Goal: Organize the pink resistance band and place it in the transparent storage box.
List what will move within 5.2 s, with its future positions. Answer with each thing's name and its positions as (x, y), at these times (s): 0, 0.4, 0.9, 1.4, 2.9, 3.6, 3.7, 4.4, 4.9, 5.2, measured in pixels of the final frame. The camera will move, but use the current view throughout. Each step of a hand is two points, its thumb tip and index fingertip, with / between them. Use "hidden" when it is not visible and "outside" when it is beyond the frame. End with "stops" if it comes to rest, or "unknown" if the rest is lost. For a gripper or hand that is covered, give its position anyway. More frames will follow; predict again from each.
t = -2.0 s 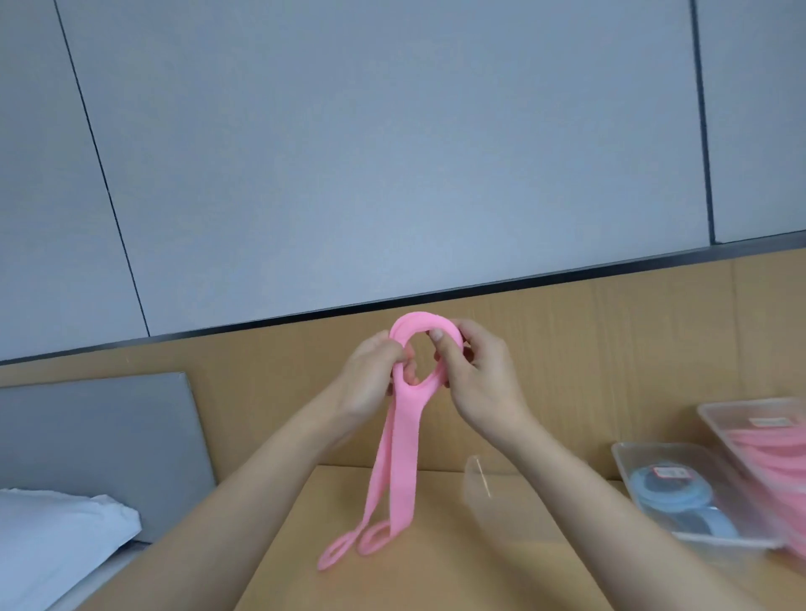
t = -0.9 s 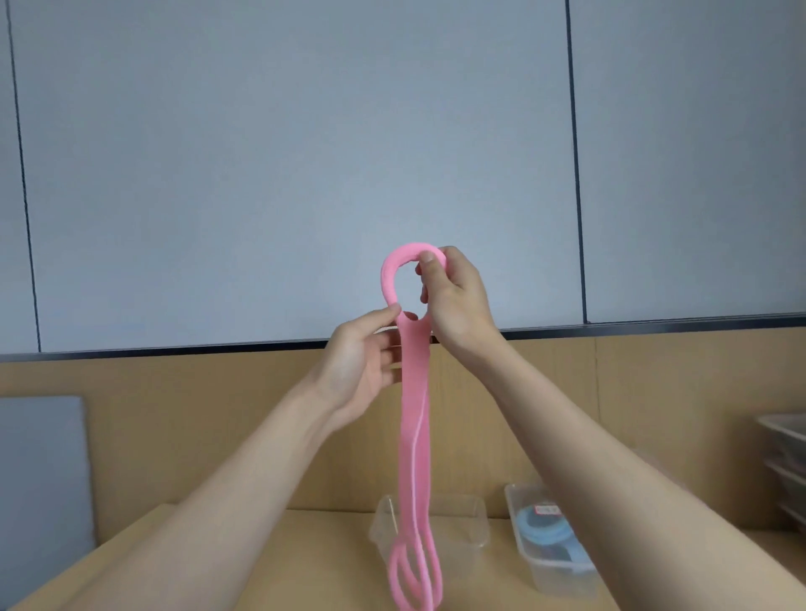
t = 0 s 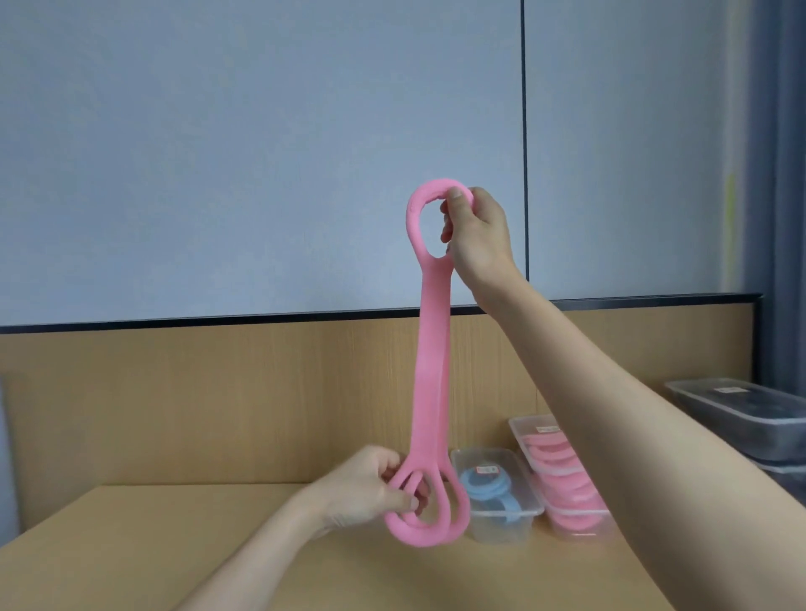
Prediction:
pink resistance band: (432, 365) (437, 354) (421, 370) (394, 412) (380, 443) (370, 429) (369, 431) (383, 449) (378, 473) (378, 481)
left hand: (413, 504)/(419, 495) (383, 487)/(376, 480) (327, 442)/(331, 427) (331, 365)/(344, 331) (373, 469)/(380, 434) (360, 478)/(365, 444) (360, 470)/(365, 440) (365, 447)/(355, 422) (365, 465)/(356, 441) (360, 476)/(362, 459)
right hand: (458, 190)/(441, 208) (491, 197)/(475, 210) (487, 212)/(475, 227) (414, 287)/(399, 296) (376, 369)/(373, 382) (386, 385)/(396, 395) (386, 395)/(396, 402) (406, 435)/(406, 443) (409, 511)/(405, 488) (420, 535)/(406, 522)

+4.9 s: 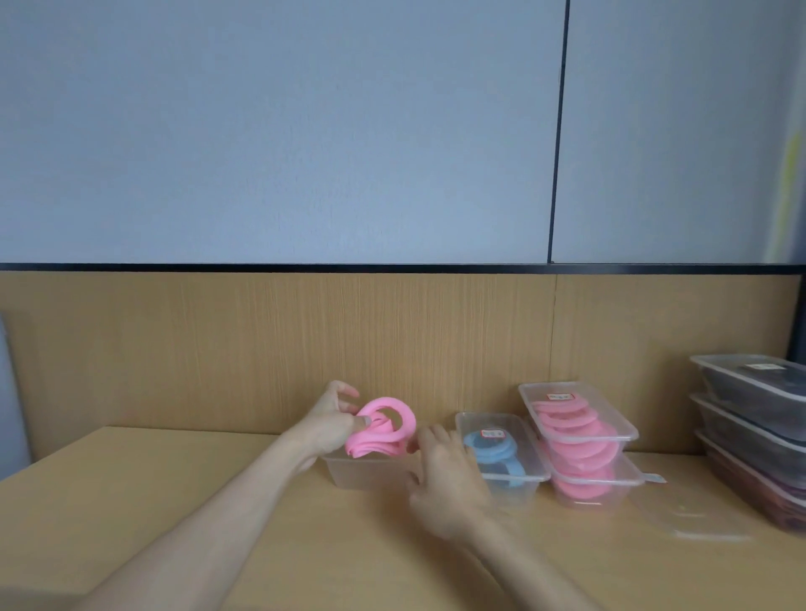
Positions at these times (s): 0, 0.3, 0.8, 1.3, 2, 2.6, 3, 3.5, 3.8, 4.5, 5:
pink resistance band: (380, 430) (380, 437) (387, 470) (386, 475) (398, 481) (396, 486) (392, 489) (391, 488) (391, 489) (377, 480) (377, 480)
transparent storage box: (375, 466) (379, 463) (383, 476) (388, 475) (401, 478) (403, 480) (401, 482) (401, 481) (401, 481) (395, 488) (390, 486)
transparent lid with label: (690, 510) (690, 510) (690, 510) (690, 510) (690, 510) (690, 510) (665, 500) (661, 465) (654, 426) (412, 441) (370, 461)
left hand: (367, 422)/(359, 397) (362, 432)/(365, 415) (370, 464)/(381, 447) (372, 460)/(377, 453) (369, 472)/(374, 434) (363, 475)/(373, 448) (360, 475)/(369, 448) (361, 475)/(368, 450) (360, 477)/(368, 451) (351, 443)/(360, 436) (343, 466)/(360, 441)
right hand: (411, 469)/(407, 446) (420, 493)/(407, 480) (433, 503)/(410, 469) (428, 504)/(410, 485) (525, 486)/(509, 463) (661, 499)/(679, 481) (633, 490)/(698, 495) (661, 462)/(703, 485) (675, 436)/(694, 454) (450, 480)/(472, 433) (423, 493)/(418, 467)

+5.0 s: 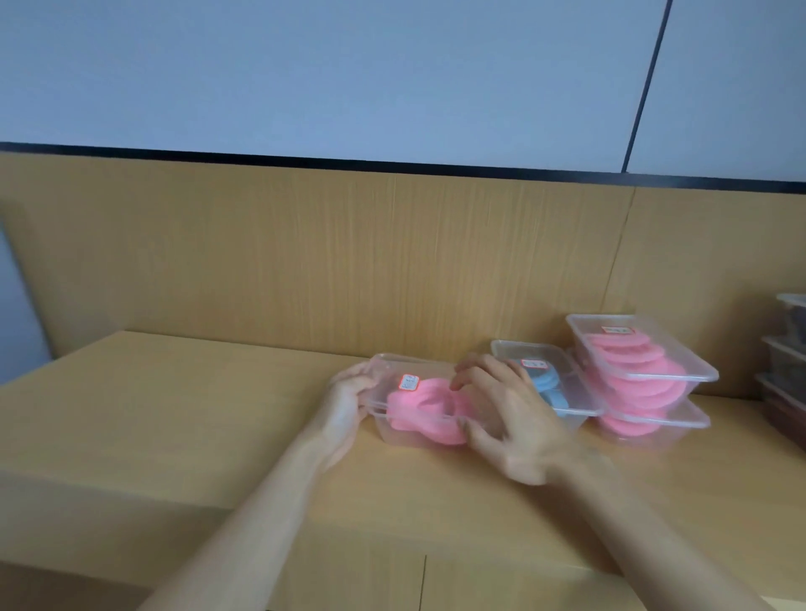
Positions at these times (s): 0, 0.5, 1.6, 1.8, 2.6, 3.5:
pink resistance band: (428, 409) (428, 409) (428, 409) (428, 409) (429, 373) (464, 330)
transparent storage box: (428, 409) (432, 413) (409, 410) (408, 411) (411, 391) (457, 341)
transparent lid with label: (431, 384) (445, 386) (420, 376) (418, 379) (424, 365) (470, 320)
left hand: (371, 386)/(390, 362) (382, 394)/(378, 363) (371, 381)/(393, 349) (394, 375)/(397, 348) (367, 354)/(382, 351) (338, 346)/(355, 355)
right hand: (464, 419)/(456, 393) (471, 402)/(466, 399) (426, 383)/(434, 366) (418, 384)/(422, 350) (403, 401)/(409, 364) (448, 377)/(451, 339)

